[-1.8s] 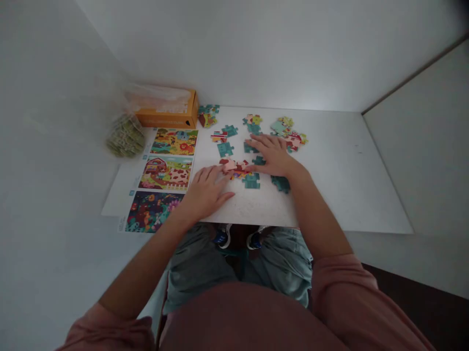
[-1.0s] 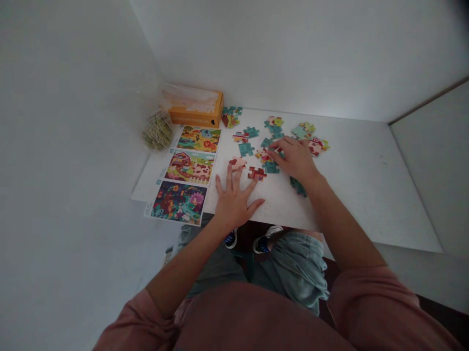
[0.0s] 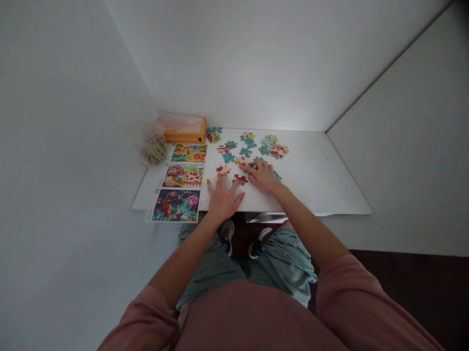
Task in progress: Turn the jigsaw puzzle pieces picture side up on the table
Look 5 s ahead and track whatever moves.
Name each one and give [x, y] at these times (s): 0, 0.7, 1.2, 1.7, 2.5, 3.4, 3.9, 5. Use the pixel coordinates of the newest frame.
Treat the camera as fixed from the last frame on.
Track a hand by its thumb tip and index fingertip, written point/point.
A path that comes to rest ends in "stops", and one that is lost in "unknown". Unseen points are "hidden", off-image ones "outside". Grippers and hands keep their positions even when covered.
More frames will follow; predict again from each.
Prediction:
yellow-green and brown puzzle piece: hidden hidden hidden hidden [280, 176] [291, 163] stops
fence pattern puzzle piece: hidden hidden hidden hidden hidden [294, 184] hidden [284, 175]
left hand: [243, 193]/[241, 179] [254, 182]/[257, 169] [236, 160]/[230, 150] [232, 159]/[233, 153] [236, 170]/[236, 158] [238, 171]/[238, 156] [296, 188]/[302, 176] [276, 161]/[274, 149]
right hand: [253, 174]/[245, 166] [259, 178]/[261, 170] [273, 183]/[273, 174] [280, 175]/[272, 173] [285, 181]/[288, 170] [300, 192]/[298, 178] stops

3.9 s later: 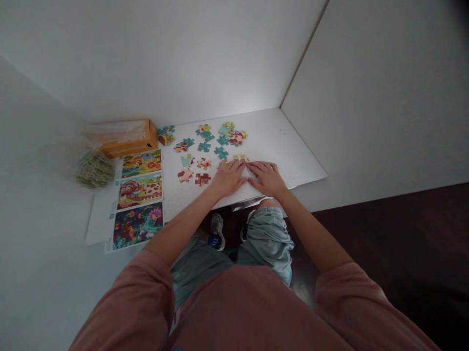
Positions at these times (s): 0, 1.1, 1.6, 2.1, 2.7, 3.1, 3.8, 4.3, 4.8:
red and pink puzzle piece: hidden hidden [237, 135] [245, 136] [253, 137] [265, 140] stops
red spotted puzzle piece: hidden hidden hidden hidden hidden [253, 148] [267, 150] [255, 154] [255, 154]
left hand: [248, 178]/[252, 164] [227, 153]/[223, 142] [218, 182]/[221, 167] [193, 194]/[192, 177] [195, 192]/[190, 175] [198, 193]/[193, 174] [195, 191]/[192, 175] [220, 146]/[215, 140] [220, 142]/[222, 135]
right hand: [255, 178]/[250, 165] [254, 180]/[251, 165] [256, 168]/[252, 160] unknown

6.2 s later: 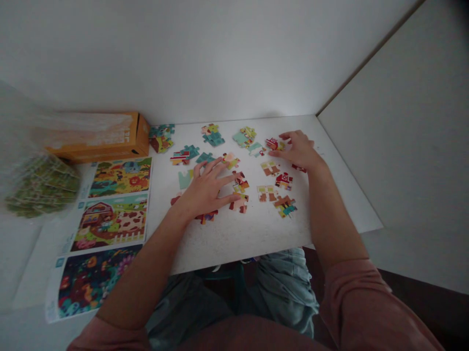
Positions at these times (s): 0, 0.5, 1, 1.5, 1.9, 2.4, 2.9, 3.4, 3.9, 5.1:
cow pattern puzzle piece: [206, 158] [206, 158] [206, 158] [206, 158] [206, 158] [209, 162] [203, 161] [204, 165] stops
pale mint puzzle piece: [240, 138] [237, 144] [241, 159] [243, 165] [243, 161] [241, 145] stops
left hand: [239, 194]/[242, 176] [220, 173]/[222, 159] [221, 175]/[224, 159] [212, 172]/[212, 157] [200, 171]/[193, 156] [206, 173]/[207, 161] [195, 161]/[198, 163] [207, 170]/[204, 164] [187, 163]/[185, 154] [174, 156]/[180, 151]
right hand: [277, 150]/[279, 138] [253, 163]/[245, 153] [246, 168]/[238, 151] [251, 169]/[245, 159] [250, 171]/[244, 160] [244, 154]/[241, 145] [252, 171]/[247, 158] [256, 187]/[251, 175] [251, 169]/[242, 160] [223, 156]/[217, 151]

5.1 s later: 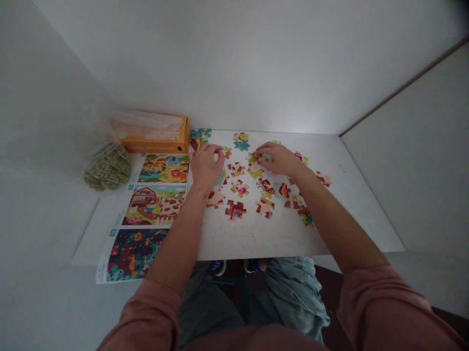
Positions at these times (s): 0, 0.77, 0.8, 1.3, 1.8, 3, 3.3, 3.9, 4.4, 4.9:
multicoloured puzzle piece: [306, 215] [306, 215] [306, 215] [306, 215] [306, 215] [308, 216] [315, 221] hidden hidden hidden
teal-backed green puzzle piece: [242, 145] [253, 140] [252, 142] [256, 148] hidden hidden hidden hidden hidden hidden
brown and green corner puzzle piece: hidden hidden hidden hidden [210, 145] [210, 168] [195, 208] [206, 223] stops
left hand: [224, 154]/[226, 151] [221, 157]/[215, 147] [221, 157]/[216, 148] [222, 156]/[219, 145] [221, 153]/[216, 143] [217, 178]/[208, 167] [202, 233]/[196, 213] [256, 268]/[253, 232] [248, 201]/[245, 182] [220, 155]/[215, 149]
right hand: [262, 160]/[256, 155] [259, 141]/[255, 138] [260, 143]/[255, 141] [289, 167]/[277, 160] unknown

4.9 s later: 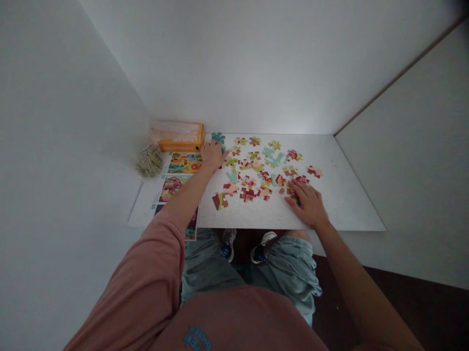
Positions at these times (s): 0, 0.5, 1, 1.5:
red striped puzzle piece: [217, 165] [217, 164] [219, 178] [219, 178]
teal-backed edge puzzle piece: [220, 148] [218, 146] [216, 157] [217, 162]
left hand: [228, 151]/[224, 147] [219, 153]/[219, 145] [220, 158]/[217, 149] [229, 141]/[224, 140]

